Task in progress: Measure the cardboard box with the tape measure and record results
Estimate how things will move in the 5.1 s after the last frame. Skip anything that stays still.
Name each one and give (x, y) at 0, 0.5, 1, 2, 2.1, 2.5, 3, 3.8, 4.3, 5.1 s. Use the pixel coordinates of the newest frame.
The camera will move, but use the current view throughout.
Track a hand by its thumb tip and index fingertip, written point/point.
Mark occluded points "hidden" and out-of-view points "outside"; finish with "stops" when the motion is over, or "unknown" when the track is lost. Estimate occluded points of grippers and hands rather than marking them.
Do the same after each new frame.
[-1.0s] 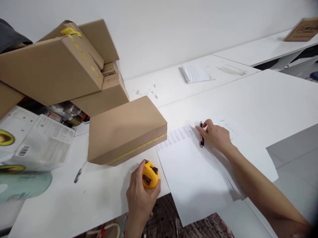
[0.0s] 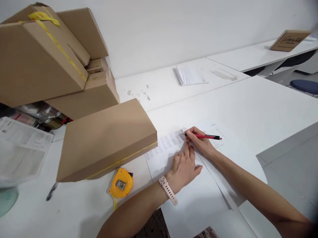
yellow tape measure: (121, 184) (121, 184) (121, 184) (121, 184) (121, 184) (121, 184) (121, 184) (121, 184) (121, 184) (128, 187)
red and black pen: (204, 136) (201, 133) (201, 134) (200, 133) (201, 133) (201, 132) (201, 132) (206, 131) (190, 138) (192, 143)
left hand: (201, 166)/(191, 146) (198, 164)/(190, 146) (198, 163)/(189, 145) (198, 164)/(189, 146) (198, 163)/(189, 146) (198, 163)/(189, 145) (198, 163)/(189, 145) (198, 163)/(189, 145) (197, 163)/(189, 147) (138, 191)/(136, 178)
right hand: (187, 131)/(186, 135) (182, 134)/(189, 137) (183, 135)/(190, 139) (184, 135)/(191, 139) (184, 135)/(191, 139) (184, 135)/(191, 139) (185, 135)/(192, 139) (188, 131)/(193, 135) (197, 131)/(186, 124) (197, 130)/(188, 122)

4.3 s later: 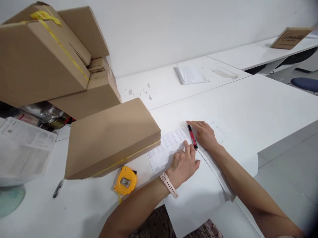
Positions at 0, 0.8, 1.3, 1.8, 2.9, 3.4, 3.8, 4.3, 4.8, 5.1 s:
yellow tape measure: (126, 181) (132, 183) (131, 178) (152, 234) (46, 152) (42, 157) (57, 193) (104, 173) (105, 144) (106, 166)
left hand: (199, 161)/(191, 145) (143, 188)/(140, 176) (138, 183)/(128, 170) outside/(155, 222) (21, 159)/(42, 144) (19, 166)/(44, 147) (34, 228)/(57, 177) (73, 174)/(106, 163) (85, 131)/(103, 139) (71, 160)/(104, 157)
right hand: (199, 129)/(187, 122) (198, 128)/(190, 121) (200, 126)/(193, 120) outside/(162, 231) (132, 113)/(139, 111) (133, 115)/(145, 121) (120, 108)/(138, 113) (100, 94)/(106, 104) (96, 105)/(106, 111) (93, 119)/(104, 123)

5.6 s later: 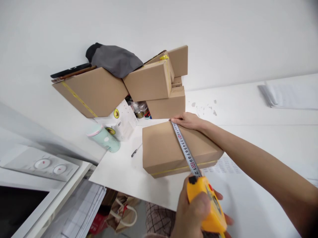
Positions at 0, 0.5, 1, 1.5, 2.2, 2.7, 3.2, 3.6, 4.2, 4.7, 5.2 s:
closed cardboard box with yellow tape stripe: (180, 148) (180, 148) (180, 148) (189, 141) (185, 130) (184, 130) (183, 131) (177, 135) (176, 130) stops
yellow tape measure: (206, 202) (216, 216) (151, 200) (146, 171) (192, 187) (204, 206) (205, 203) (196, 225) outside (169, 176) (161, 166)
red and black pen: (284, 179) (284, 179) (284, 179) (284, 179) (284, 179) (284, 179) (284, 179) (284, 179) (284, 179) (282, 178) (299, 168)
left hand: (200, 191)/(206, 182) (224, 213)/(212, 186) (157, 201)/(142, 181) (148, 168)/(144, 159) (207, 199)/(193, 172) (219, 220)/(207, 192) (221, 222)/(202, 188) outside/(193, 201) outside/(202, 215) (174, 181)/(164, 161) (191, 185)/(188, 169)
right hand: (171, 120)/(171, 123) (170, 119)/(172, 124) (192, 105)/(188, 109) (217, 122)/(213, 112) (204, 107)/(196, 108) (201, 111)/(184, 107) (199, 112)/(185, 106) (191, 138)/(192, 127) (269, 185)/(256, 176) (276, 170)/(287, 172) (289, 172)/(279, 162)

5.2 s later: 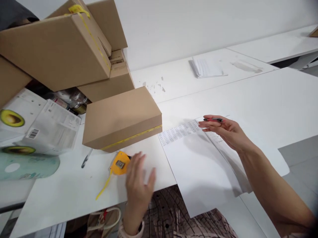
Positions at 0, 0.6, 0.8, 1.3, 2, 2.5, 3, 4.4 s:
red and black pen: (213, 120) (181, 143) (181, 140) (178, 139) (178, 141) (178, 141) (180, 140) (182, 140)
left hand: (153, 168)/(147, 155) (190, 185)/(175, 154) (188, 180)/(174, 155) (183, 173)/(172, 155) stops
right hand: (209, 125)/(204, 120) (165, 142)/(169, 145) (166, 141)/(171, 144) (167, 142)/(173, 145) (166, 144)/(172, 147) (167, 143)/(172, 146) (168, 142)/(173, 146) (168, 141)/(175, 145)

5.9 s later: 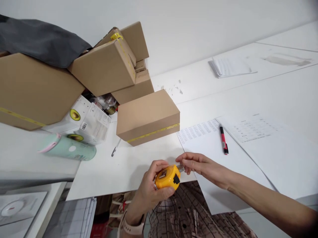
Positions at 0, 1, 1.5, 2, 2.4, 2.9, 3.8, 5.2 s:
closed cardboard box with yellow tape stripe: (148, 118) (148, 118) (148, 118) (153, 119) (191, 112) (201, 109) (201, 109) (190, 106)
yellow tape measure: (167, 178) (103, 123) (105, 122) (108, 128) (145, 113) (153, 124) (231, 156) (149, 131)
left hand: (175, 190)/(168, 166) (96, 114)/(98, 114) (99, 116)/(102, 115) (102, 119)/(107, 119) (142, 104)/(146, 106) (152, 117)/(155, 114) (241, 148)/(224, 144) (154, 127)/(147, 118)
right hand: (182, 162)/(176, 164) (163, 98)/(167, 99) (164, 99)/(169, 106) (171, 93)/(175, 100) (212, 90)/(217, 97) (215, 58)/(212, 67) (178, 90)/(184, 90) (212, 87)/(210, 87)

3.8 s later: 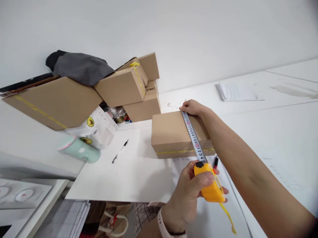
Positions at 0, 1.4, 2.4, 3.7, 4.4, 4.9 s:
closed cardboard box with yellow tape stripe: (180, 135) (183, 130) (178, 119) (176, 119) (173, 123) (173, 123)
yellow tape measure: (209, 182) (147, 146) (184, 175) (184, 179) (185, 193) (187, 195)
left hand: (214, 175)/(209, 169) (150, 143)/(147, 134) (192, 182)/(188, 164) (190, 190)/(187, 169) (192, 214)/(190, 183) (197, 221)/(181, 169)
right hand: (180, 110)/(185, 111) (205, 115)/(206, 114) (194, 102)/(180, 98) (187, 102)/(182, 98) (215, 114)/(199, 107) (201, 168)/(195, 161)

